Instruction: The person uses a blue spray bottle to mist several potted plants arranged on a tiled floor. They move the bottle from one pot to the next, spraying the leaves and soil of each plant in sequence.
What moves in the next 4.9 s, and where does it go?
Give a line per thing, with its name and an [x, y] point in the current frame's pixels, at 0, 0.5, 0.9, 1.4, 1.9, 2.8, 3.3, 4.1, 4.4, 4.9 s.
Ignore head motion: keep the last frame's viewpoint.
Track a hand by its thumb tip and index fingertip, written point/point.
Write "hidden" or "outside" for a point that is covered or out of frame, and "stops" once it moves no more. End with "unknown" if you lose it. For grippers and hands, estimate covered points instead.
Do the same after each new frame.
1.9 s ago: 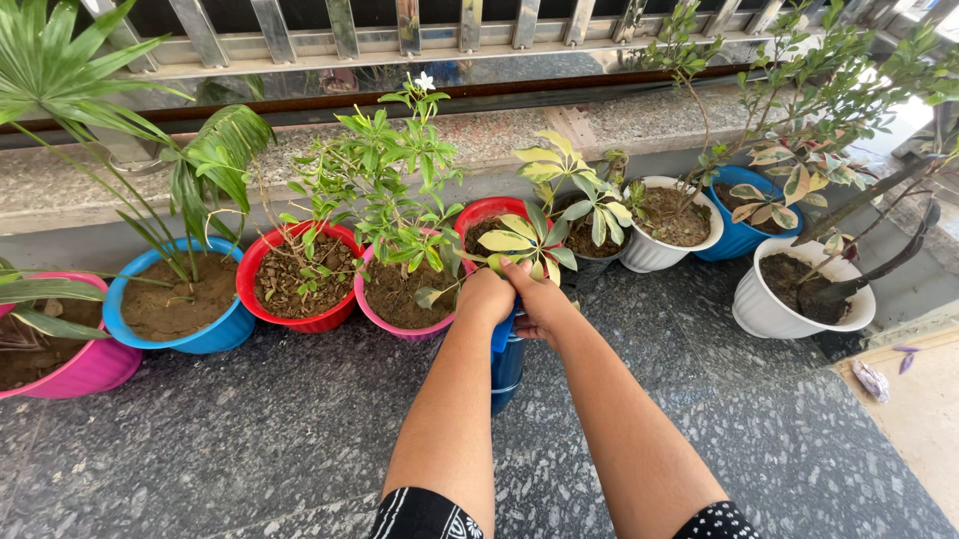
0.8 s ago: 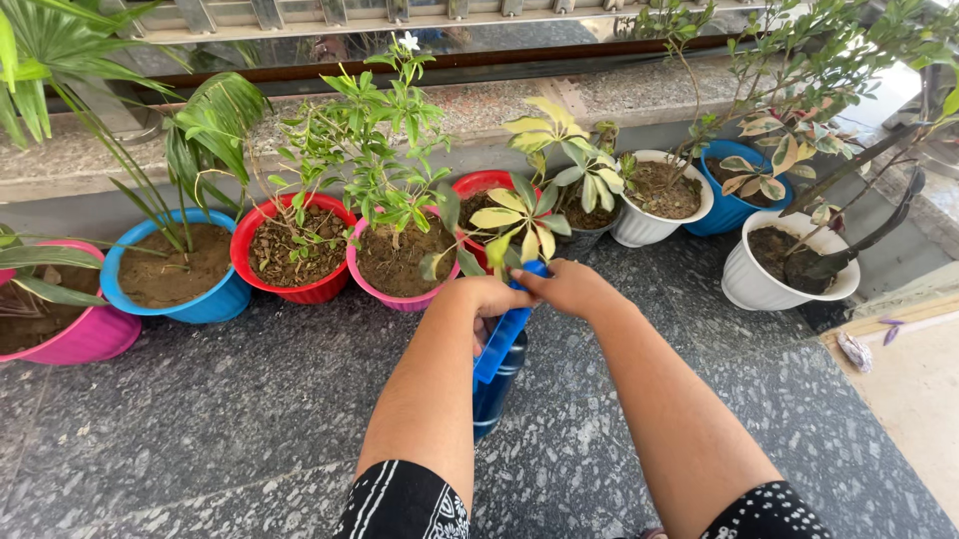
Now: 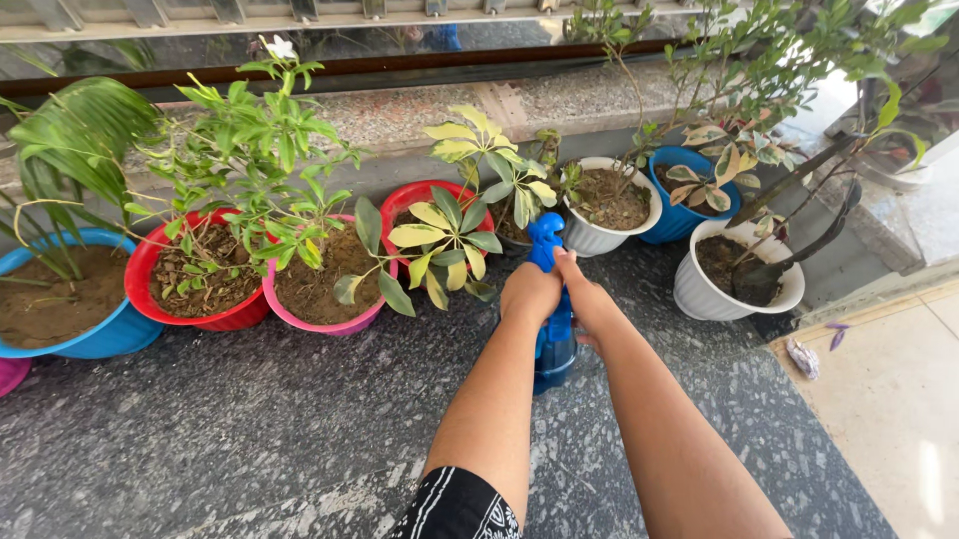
blue pump spray bottle: [554, 326] [545, 320] [540, 320] [531, 321] [531, 312] [539, 313] [548, 335] [573, 339] stops
left hand: [571, 252]/[551, 294] [554, 248]/[542, 283] [543, 248]/[535, 270] [550, 239]/[532, 272] [554, 250]/[538, 265] [552, 243]/[534, 282] [572, 206]/[570, 226] [630, 213]/[617, 196] [649, 181]/[654, 166] [587, 284]/[601, 271]
right hand: [560, 251]/[560, 282] [546, 248]/[546, 274] [541, 245]/[542, 263] [544, 239]/[536, 266] [542, 249]/[540, 265] [560, 243]/[540, 269] [547, 303]/[544, 289] [546, 321]/[568, 318] [546, 322]/[570, 308] [557, 333]/[566, 329]

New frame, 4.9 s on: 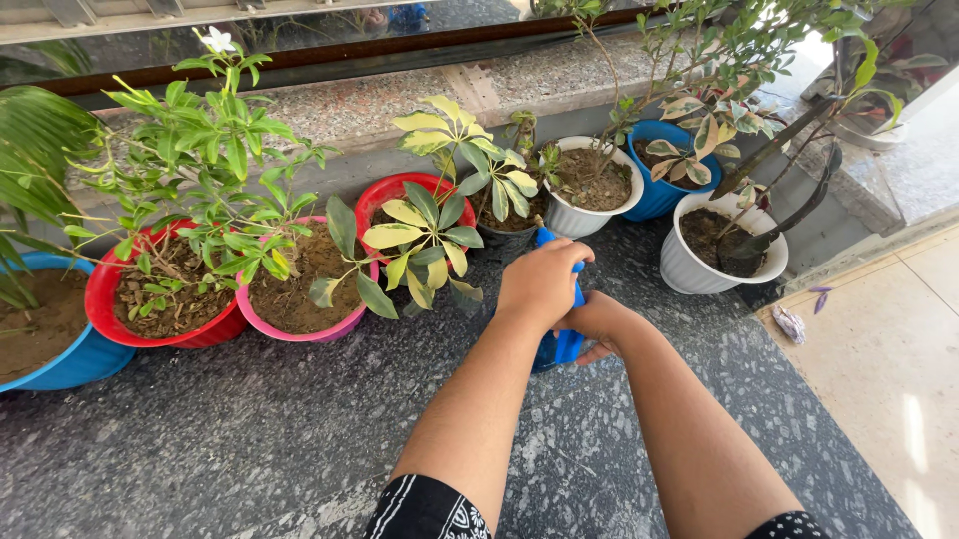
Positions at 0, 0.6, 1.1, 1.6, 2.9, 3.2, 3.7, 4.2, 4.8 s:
left hand: [573, 273]/[586, 259] [613, 232]/[620, 188] [579, 264]/[586, 244] [625, 190]/[629, 157] [587, 252]/[590, 228] [589, 240]/[590, 216] [575, 251]/[574, 229] [595, 196]/[599, 160] [559, 265]/[572, 242]
right hand: [547, 325]/[556, 319] [544, 323]/[557, 317] [545, 322]/[559, 324] [537, 317]/[553, 316] [549, 321]/[560, 316] [541, 316]/[566, 311] [543, 317]/[559, 322] [532, 313]/[561, 323] [544, 316]/[561, 321]

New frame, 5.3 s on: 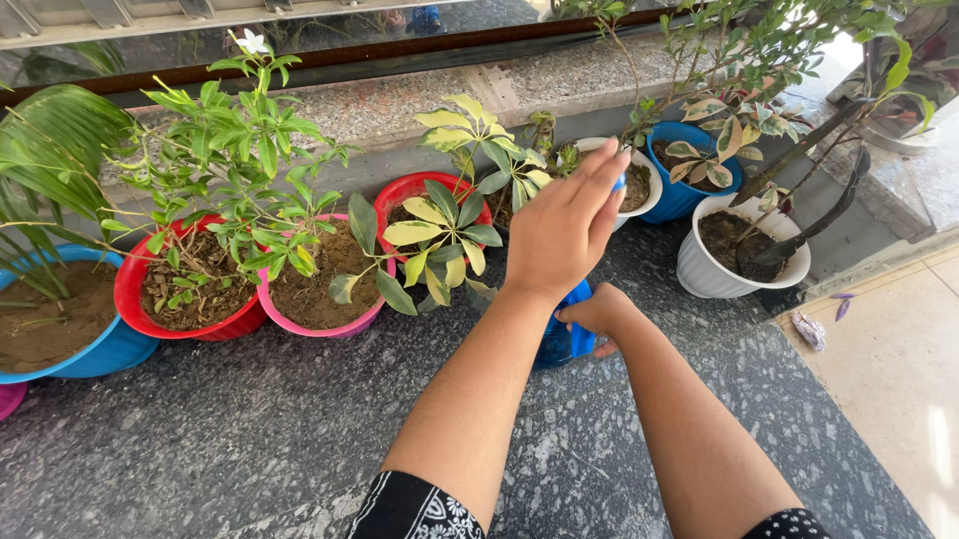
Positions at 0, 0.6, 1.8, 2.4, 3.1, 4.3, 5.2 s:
left hand: [620, 197]/[624, 151] [582, 288]/[581, 244] [576, 273]/[592, 240] [555, 239]/[541, 273] [551, 245]/[539, 271] [546, 219]/[537, 251] [552, 216]/[543, 249]
right hand: [557, 317]/[575, 326] [557, 314]/[573, 320] [558, 314]/[567, 314] [552, 238]/[543, 265] [540, 244]/[543, 266] [540, 230]/[539, 250] [544, 231]/[543, 251]

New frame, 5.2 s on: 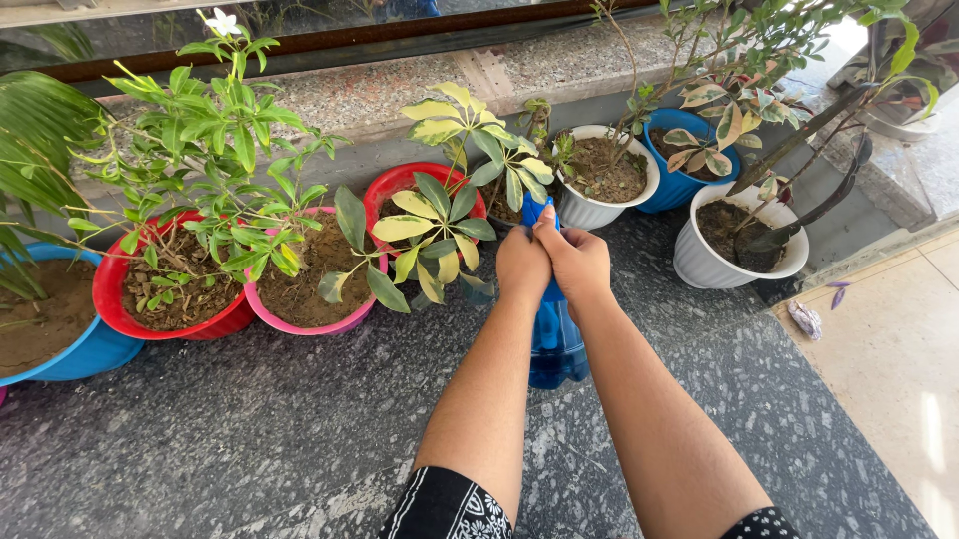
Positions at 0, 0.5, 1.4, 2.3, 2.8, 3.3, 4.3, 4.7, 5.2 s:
blue pump spray bottle: [553, 314] [553, 317] [556, 306] [553, 308] [554, 308] [548, 304] [546, 296] [569, 290] [581, 292]
left hand: [548, 208]/[539, 241] [553, 212]/[541, 247] [560, 214]/[549, 243] [556, 210]/[547, 251] [556, 215]/[546, 246] [553, 207]/[538, 247] [564, 208]/[548, 255] [585, 200]/[566, 240] [583, 199]/[567, 232]
right hand: [540, 223]/[539, 244] [542, 224]/[537, 240] [545, 225]/[545, 246] [540, 226]/[541, 251] [542, 228]/[540, 251] [547, 224]/[541, 254] [560, 223]/[547, 253] [587, 216]/[567, 242] [594, 211]/[577, 235]

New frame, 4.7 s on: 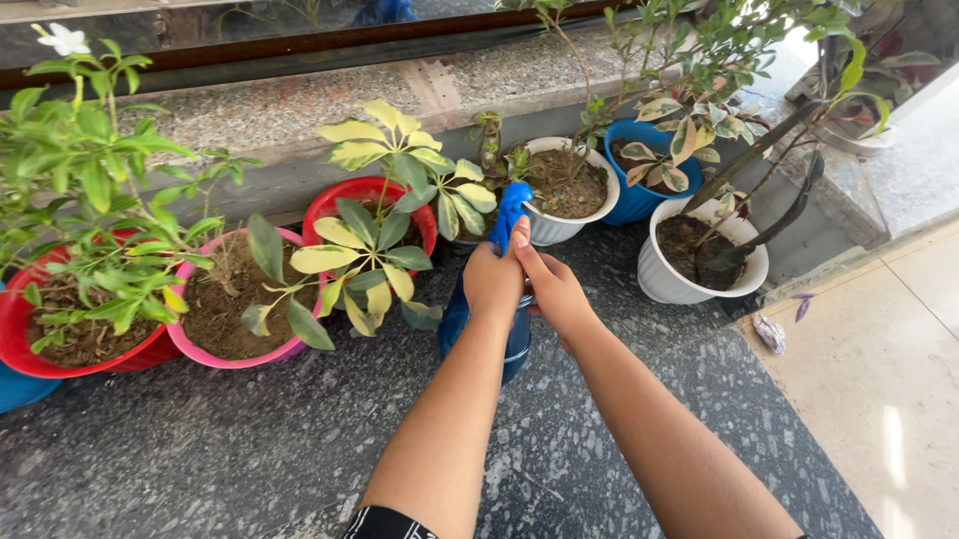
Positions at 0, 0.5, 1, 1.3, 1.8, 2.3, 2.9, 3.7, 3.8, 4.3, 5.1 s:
blue pump spray bottle: [512, 314] [525, 316] [509, 322] [442, 319] [425, 327] [522, 322] [617, 335] [588, 306] stops
left hand: [525, 222]/[511, 261] [525, 220]/[513, 252] [503, 214]/[497, 257] [492, 222]/[480, 260] [499, 230]/[478, 266] [595, 238]/[572, 268] [655, 247]/[636, 267] [658, 240]/[639, 256] [658, 239]/[640, 252] [668, 227]/[644, 250] [668, 232]/[645, 244]
right hand: [524, 240]/[512, 263] [530, 236]/[522, 256] [513, 227]/[501, 259] [494, 232]/[490, 257] [504, 244]/[489, 268] [599, 233]/[574, 263] [655, 232]/[651, 226] [665, 219]/[661, 222] [663, 220]/[661, 224] [663, 215]/[659, 218] [674, 210]/[666, 216]

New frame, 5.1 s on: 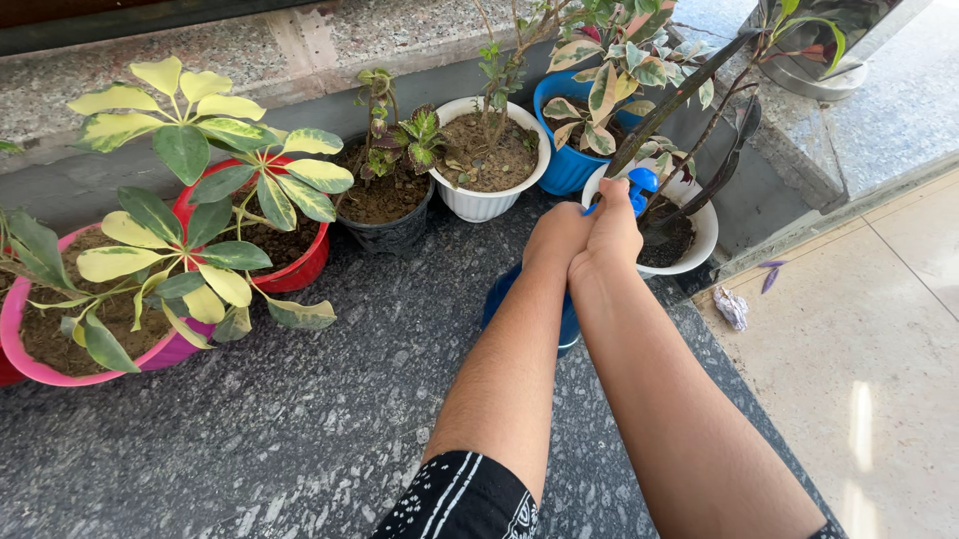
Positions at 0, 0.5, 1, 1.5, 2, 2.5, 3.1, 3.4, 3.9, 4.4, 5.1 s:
blue pump spray bottle: [512, 290] [528, 292] [528, 295] [524, 295] [580, 280] [548, 258] [545, 257] [543, 258] [542, 265] [544, 264] [552, 254]
left hand: [608, 204]/[588, 218] [636, 211]/[608, 236] [633, 213]/[604, 239] [625, 218]/[603, 240] [615, 195]/[579, 245] [578, 175]/[532, 161] [592, 109]/[570, 77] [593, 134]/[590, 84] [586, 158]/[583, 114] [579, 180]/[570, 141] [594, 33]/outside
right hand: [607, 178]/[602, 185] [654, 186]/[635, 192] [645, 193]/[625, 200] [634, 206]/[622, 213] [623, 184]/[597, 192] [600, 195]/[573, 226] [612, 193]/[579, 243] [610, 191]/[578, 240] [604, 193]/[571, 242] [602, 194]/[571, 234] [589, 187]/[566, 231]

